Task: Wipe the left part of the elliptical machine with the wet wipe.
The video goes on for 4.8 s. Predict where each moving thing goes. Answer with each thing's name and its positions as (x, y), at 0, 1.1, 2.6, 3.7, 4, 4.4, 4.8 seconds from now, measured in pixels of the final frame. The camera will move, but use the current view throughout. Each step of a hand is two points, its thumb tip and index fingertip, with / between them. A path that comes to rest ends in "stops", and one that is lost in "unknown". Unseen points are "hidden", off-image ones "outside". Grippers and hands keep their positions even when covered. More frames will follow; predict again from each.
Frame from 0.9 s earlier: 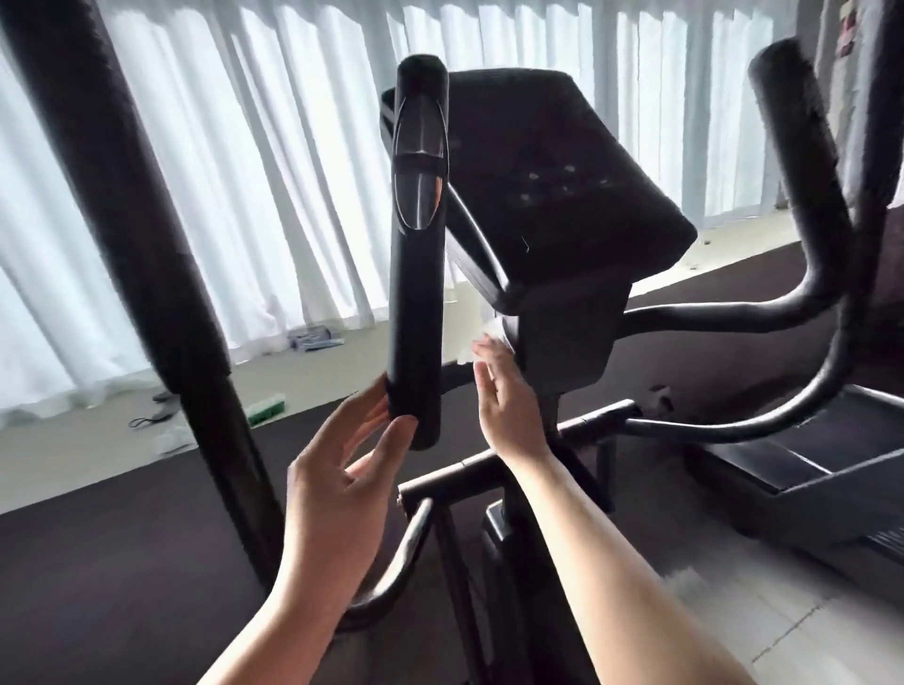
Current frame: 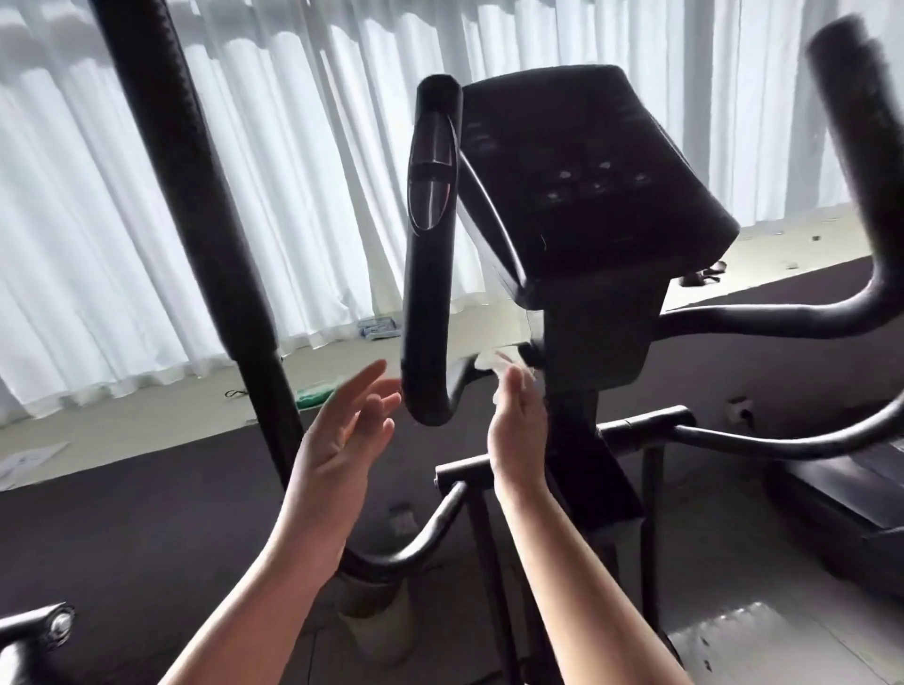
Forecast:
white wet wipe: (501, 362) (408, 393) (380, 198) (407, 250) (377, 370) (412, 104) (429, 386)
left hand: (384, 401)/(395, 365) (311, 460)/(317, 406) (308, 457)/(327, 424) (273, 482)/(247, 423) (333, 498)/(310, 431) (373, 411)/(362, 346) (325, 523)/(344, 490)
right hand: (508, 364)/(479, 355) (427, 440)/(420, 417) (374, 250)/(419, 263) (397, 324)/(411, 296) (368, 420)/(381, 393) (410, 145)/(415, 122) (415, 440)/(426, 391)

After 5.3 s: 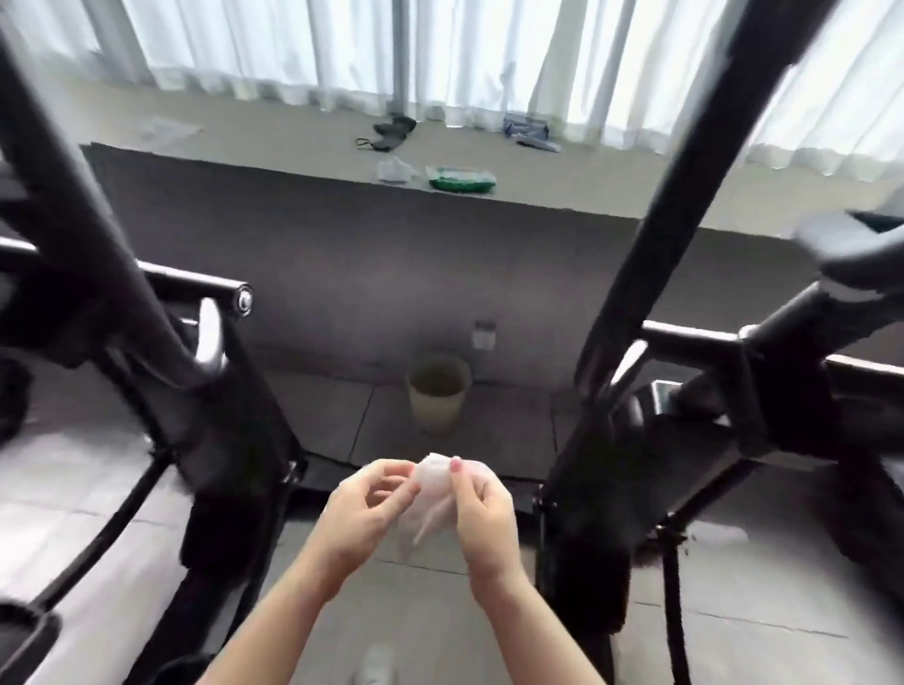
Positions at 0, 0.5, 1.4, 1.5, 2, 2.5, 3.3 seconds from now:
white wet wipe: (429, 494) (363, 342) (349, 183) (365, 180) (391, 179) (401, 178) (437, 308)
crumpled white wipe: (397, 171) (397, 171) (397, 171) (397, 171) (392, 166) (396, 166) (443, 303)
left hand: (426, 482)/(426, 473) (361, 355)/(356, 331) (343, 180)/(331, 170) (356, 176)/(351, 166) (386, 169)/(380, 167) (395, 167)/(392, 159) (422, 309)/(410, 311)
right hand: (446, 464)/(428, 479) (363, 347)/(361, 340) (351, 176)/(344, 180) (363, 174)/(358, 176) (397, 171)/(398, 162) (404, 169)/(393, 160) (441, 300)/(442, 302)

